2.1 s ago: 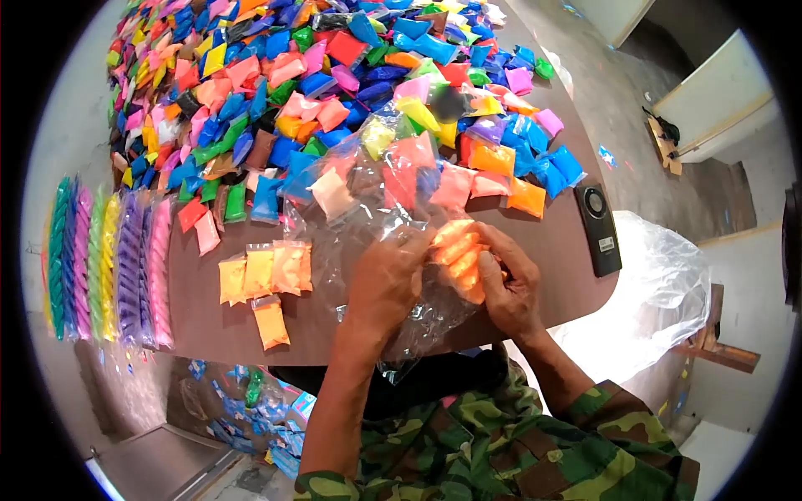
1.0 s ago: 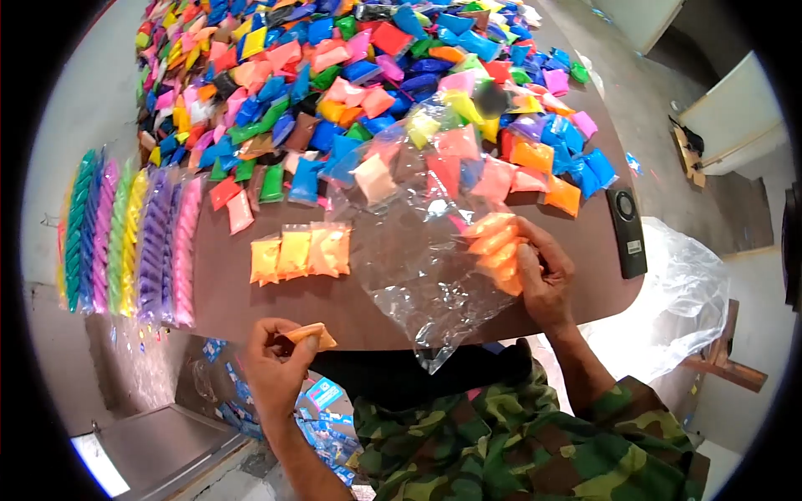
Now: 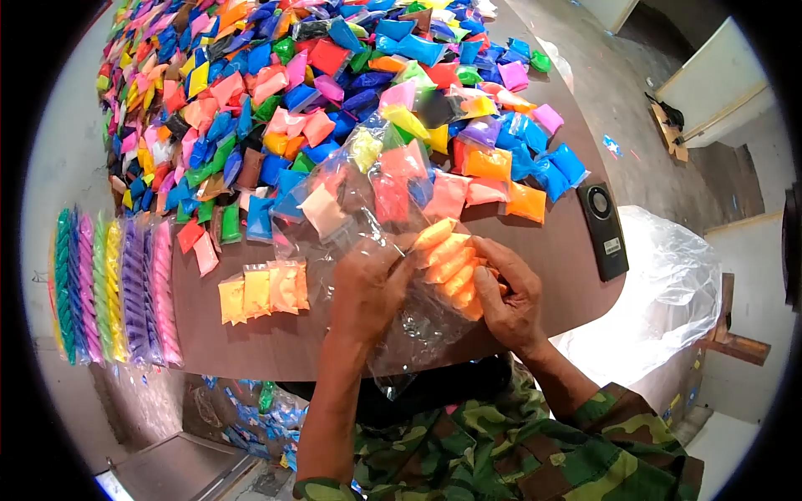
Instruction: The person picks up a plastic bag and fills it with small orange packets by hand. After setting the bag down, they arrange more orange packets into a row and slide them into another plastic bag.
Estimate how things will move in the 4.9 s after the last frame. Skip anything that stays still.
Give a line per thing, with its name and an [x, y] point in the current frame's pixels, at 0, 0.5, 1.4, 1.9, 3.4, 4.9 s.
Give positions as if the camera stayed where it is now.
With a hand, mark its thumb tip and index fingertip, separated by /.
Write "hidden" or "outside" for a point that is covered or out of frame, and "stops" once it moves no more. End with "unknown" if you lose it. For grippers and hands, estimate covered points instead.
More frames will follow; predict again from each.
clear plastic bag: [395, 269] [394, 270] [380, 278] [379, 280] [391, 275] [408, 251]
small orange packet: [283, 287] [283, 287] [282, 279] [251, 318] [317, 301] [435, 221]
small orange packet: [301, 284] [301, 284] [301, 284] [266, 324] hidden [274, 336]
small orange packet: [256, 291] [256, 291] [256, 291] [223, 314] [233, 317] [233, 317]
left hand: [416, 258]/[414, 238] [419, 258]/[424, 239] [310, 300]/[281, 278] [267, 340]/[247, 318] [311, 307]/[301, 299] [417, 243]/[424, 212]
right hand: [477, 274]/[477, 244] [478, 274]/[479, 243] [503, 240]/[495, 220] [501, 239]/[493, 224] [498, 239]/[488, 228] [458, 201]/[449, 203]

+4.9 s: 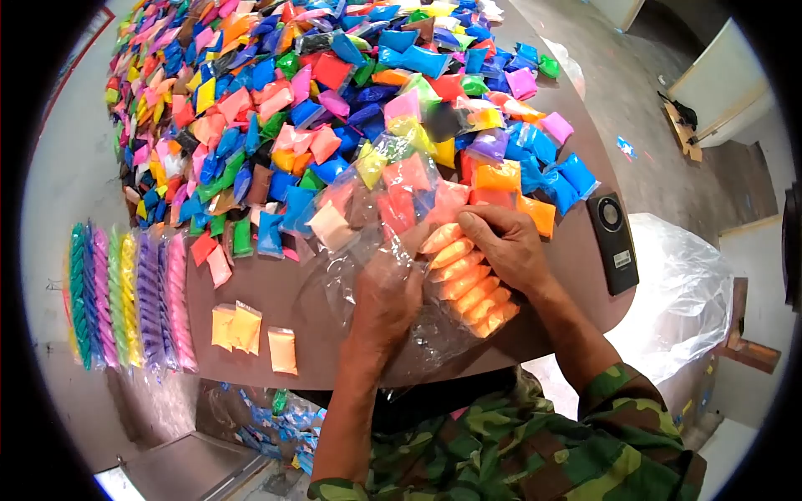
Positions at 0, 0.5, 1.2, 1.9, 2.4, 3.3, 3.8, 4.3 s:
clear plastic bag: [414, 269] [399, 289] [407, 281] [411, 268] [411, 268] [383, 305] [387, 306] [390, 304]
small orange packet: [451, 253] [453, 252] [450, 254] [451, 256] [451, 260] [427, 293] [431, 292] [433, 291]
small orange packet: [441, 238] [443, 237] [442, 238] [444, 242] [444, 245] [418, 280] stops
small orange packet: [283, 351] [283, 350] [372, 260] [438, 224] [439, 228] [394, 270] [397, 271] [400, 271]
left hand: [423, 261]/[429, 230] [296, 345]/[274, 335] [352, 275]/[339, 261] [402, 251]/[407, 237] [404, 255]/[412, 238] [380, 301]/[390, 269] stops
right hand: [463, 219]/[455, 219] [466, 219]/[460, 216] [466, 220]/[460, 218] [464, 222]/[460, 211] [461, 229]/[456, 219] [424, 243]/[421, 234] stops

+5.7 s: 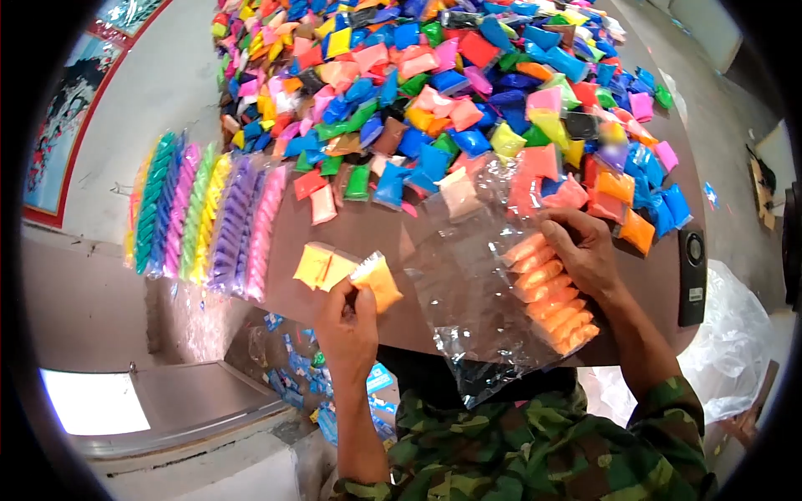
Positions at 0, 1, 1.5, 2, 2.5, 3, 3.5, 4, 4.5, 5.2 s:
small orange packet: [525, 248] [523, 228] [527, 253] stops
small orange packet: [377, 283] [471, 241] [493, 253] [520, 235] stops
small orange packet: [337, 273] [337, 273] [337, 273] [337, 273] [337, 273] [337, 273] [346, 275] [409, 291] [470, 238] [517, 221]
left hand: [365, 293]/[358, 279] [460, 247]/[457, 229] [477, 266]/[478, 247] [505, 253]/[509, 229] [496, 255]/[512, 229] [479, 261]/[482, 236] [353, 281]/[336, 269] [387, 293]/[388, 270] [465, 251]/[464, 223] [494, 238]/[496, 221]
right hand: [545, 226]/[540, 219] [544, 227]/[542, 220] [543, 230]/[540, 216] [547, 221]/[540, 209] [547, 220]/[536, 214] [545, 222]/[536, 217] [547, 221]/[538, 217] [548, 222]/[538, 219] [547, 223]/[540, 218] [548, 224]/[543, 203]

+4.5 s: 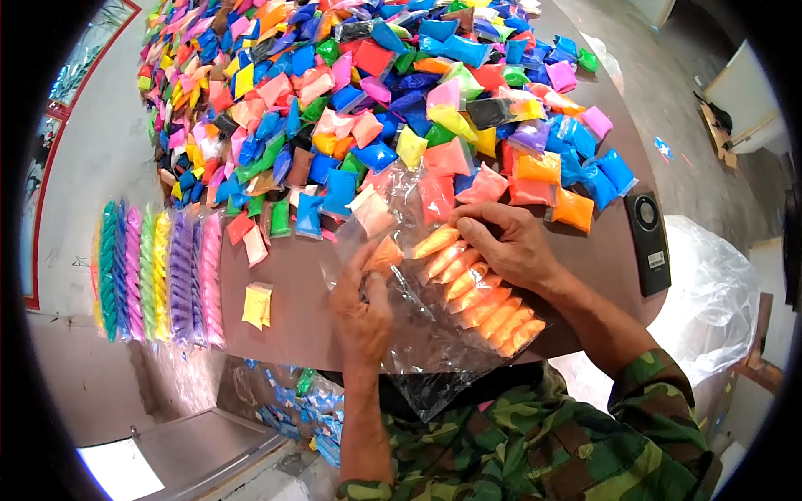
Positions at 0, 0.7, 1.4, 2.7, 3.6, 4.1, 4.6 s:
clear plastic bag: [429, 291] [428, 291] [409, 324] [420, 314] [419, 314] [417, 310] [403, 311]
small orange packet: [383, 257] [429, 229] [399, 274] [398, 263] [395, 264] [401, 261] [402, 261]
pink plastic stick: hidden hidden hidden [489, 261] [509, 254] [533, 238] [533, 238]
left hand: [381, 271]/[373, 243] [409, 252]/[408, 234] [384, 303]/[385, 276] [380, 290]/[378, 269] [383, 288]/[380, 269] [381, 289]/[382, 267] [382, 289]/[389, 259]
right hand: [461, 226]/[454, 221] [462, 226]/[455, 205] [430, 269]/[418, 247] [509, 243]/[505, 238] [533, 284]/[525, 241] [451, 254]/[437, 230] [406, 242]/[401, 225]

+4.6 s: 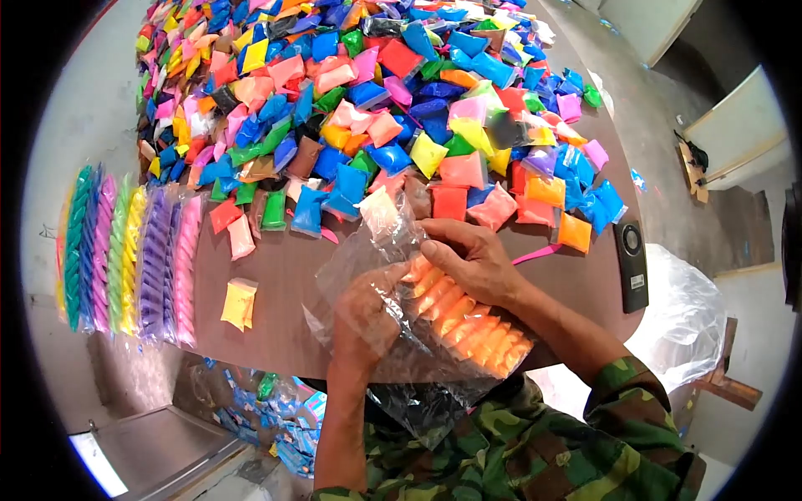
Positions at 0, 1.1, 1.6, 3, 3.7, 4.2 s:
small orange packet: [239, 303] [239, 303] [243, 303] [379, 329] [345, 279] [383, 269]
left hand: [390, 295]/[402, 265] [271, 343]/[260, 336] [247, 319]/[226, 309] [380, 343]/[371, 329] [351, 300]/[336, 281] [383, 289]/[371, 268]

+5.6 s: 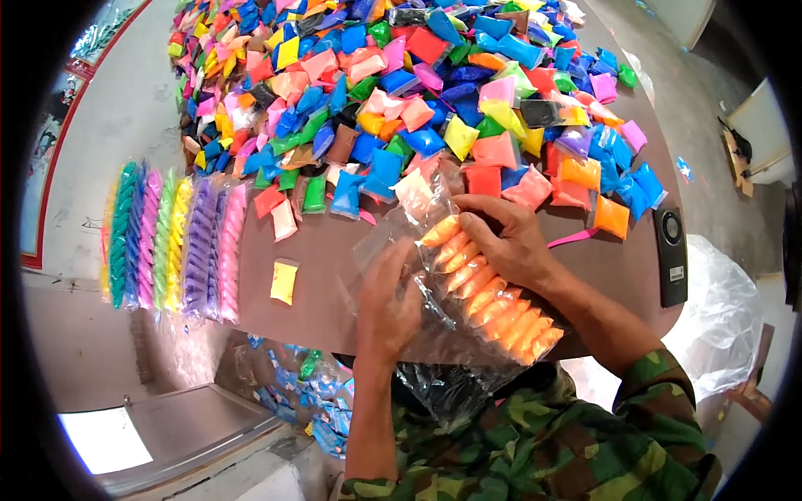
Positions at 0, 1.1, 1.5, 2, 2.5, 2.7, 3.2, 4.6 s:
small orange packet: [284, 281] [387, 316] [439, 338] [439, 338] [439, 338] [439, 338] [438, 335] [404, 242]
left hand: [417, 270]/[410, 245] [376, 322]/[375, 307] [408, 256]/[393, 255] [420, 246]/[421, 235] [422, 260]/[424, 236] [417, 275]/[408, 254] [444, 337]/[429, 311] [391, 266]/[382, 262]

